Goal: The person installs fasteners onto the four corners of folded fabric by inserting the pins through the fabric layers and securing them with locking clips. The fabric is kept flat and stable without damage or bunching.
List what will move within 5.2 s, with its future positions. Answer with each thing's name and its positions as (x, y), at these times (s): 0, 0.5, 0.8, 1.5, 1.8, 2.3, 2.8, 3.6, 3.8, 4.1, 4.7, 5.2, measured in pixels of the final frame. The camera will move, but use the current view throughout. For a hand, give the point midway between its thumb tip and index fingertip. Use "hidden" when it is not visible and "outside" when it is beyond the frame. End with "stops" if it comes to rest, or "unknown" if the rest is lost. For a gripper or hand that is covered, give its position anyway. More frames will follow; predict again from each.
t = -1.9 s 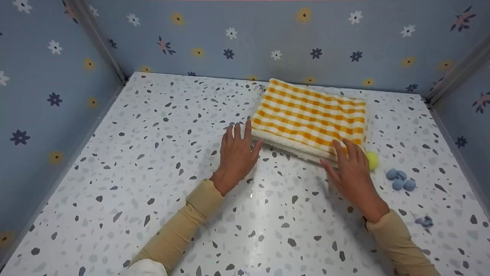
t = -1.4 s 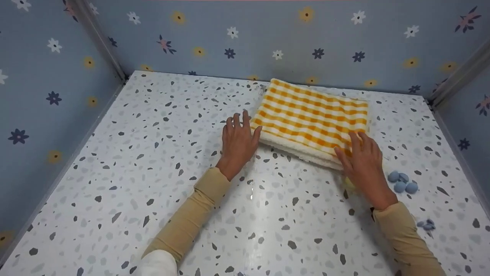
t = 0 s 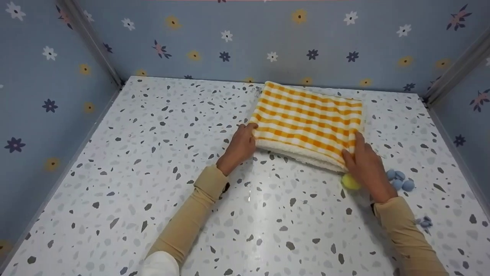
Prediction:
yellow checkered fabric with pom-poms: (307, 125) (304, 128) (302, 131) (295, 138) (291, 143) (284, 153) (279, 162) stops
left hand: (250, 128) (248, 133) (245, 137) (238, 148) (235, 154) (229, 169) (223, 181) (233, 173) (250, 170) (278, 170) (310, 180) (322, 189)
right hand: (344, 136) (342, 137) (339, 139) (332, 144) (330, 148) (326, 157) (324, 166) (332, 168) (340, 166) (358, 163) (372, 164) (386, 165)

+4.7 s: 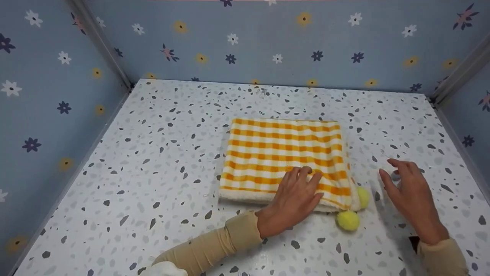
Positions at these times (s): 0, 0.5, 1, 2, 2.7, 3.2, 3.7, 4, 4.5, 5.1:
left hand: (315, 179) (327, 188) (322, 188) (327, 184) (324, 185) (331, 182) (324, 176) (322, 174) (320, 171) (315, 165)
right hand: (378, 164) (392, 164) (399, 175) (414, 213) (412, 218) (409, 216) (399, 209) (394, 204) (380, 196) (362, 183)

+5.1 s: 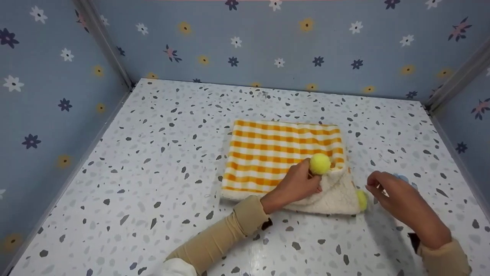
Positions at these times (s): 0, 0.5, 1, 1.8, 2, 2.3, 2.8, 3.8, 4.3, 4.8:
left hand: (316, 167) (316, 162) (313, 162) (315, 166) (317, 169) (319, 169) (322, 171) (320, 175) (323, 178) (324, 177)
right hand: (361, 186) (347, 180) (334, 180) (323, 186) (322, 185) (326, 173) (325, 177) (329, 181) (334, 182) (360, 174)

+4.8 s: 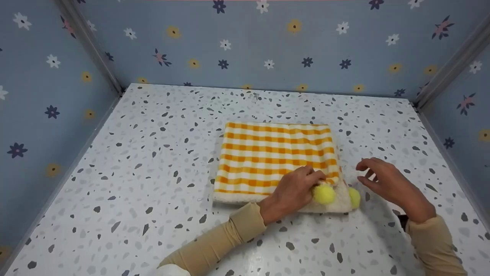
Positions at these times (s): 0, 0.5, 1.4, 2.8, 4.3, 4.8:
round blue locking clip: (383, 176) (383, 176) hidden (350, 166) hidden hidden
left hand: (316, 176) (315, 177) (317, 177) (318, 180) (324, 185) (325, 185)
right hand: (351, 172) (374, 174) (370, 171) (340, 164) (321, 173) (320, 174)

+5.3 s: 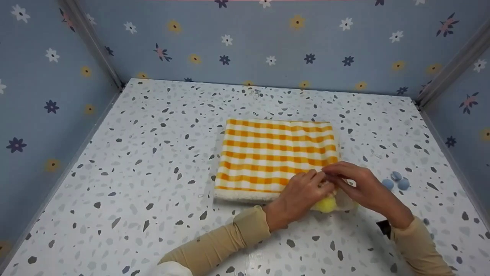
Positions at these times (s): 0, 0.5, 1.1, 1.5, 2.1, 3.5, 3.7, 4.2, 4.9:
left hand: (325, 182) (321, 175) (307, 165) (295, 151) (284, 145) (268, 143) (266, 149) (266, 140) (267, 149)
right hand: (320, 174) (321, 172) (326, 175) (314, 159) (301, 141) (267, 127) (267, 126) (263, 124) (279, 134)

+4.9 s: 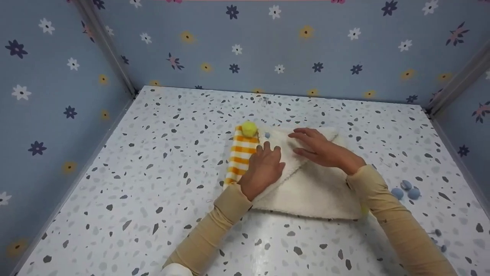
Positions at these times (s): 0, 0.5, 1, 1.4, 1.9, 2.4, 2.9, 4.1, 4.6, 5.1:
left hand: (275, 156) (293, 164) (318, 185) (336, 202) (336, 219) (331, 200) (332, 187) (331, 185) stops
right hand: (287, 141) (305, 152) (330, 167) (343, 174) (360, 180) (372, 181) (402, 181) unknown

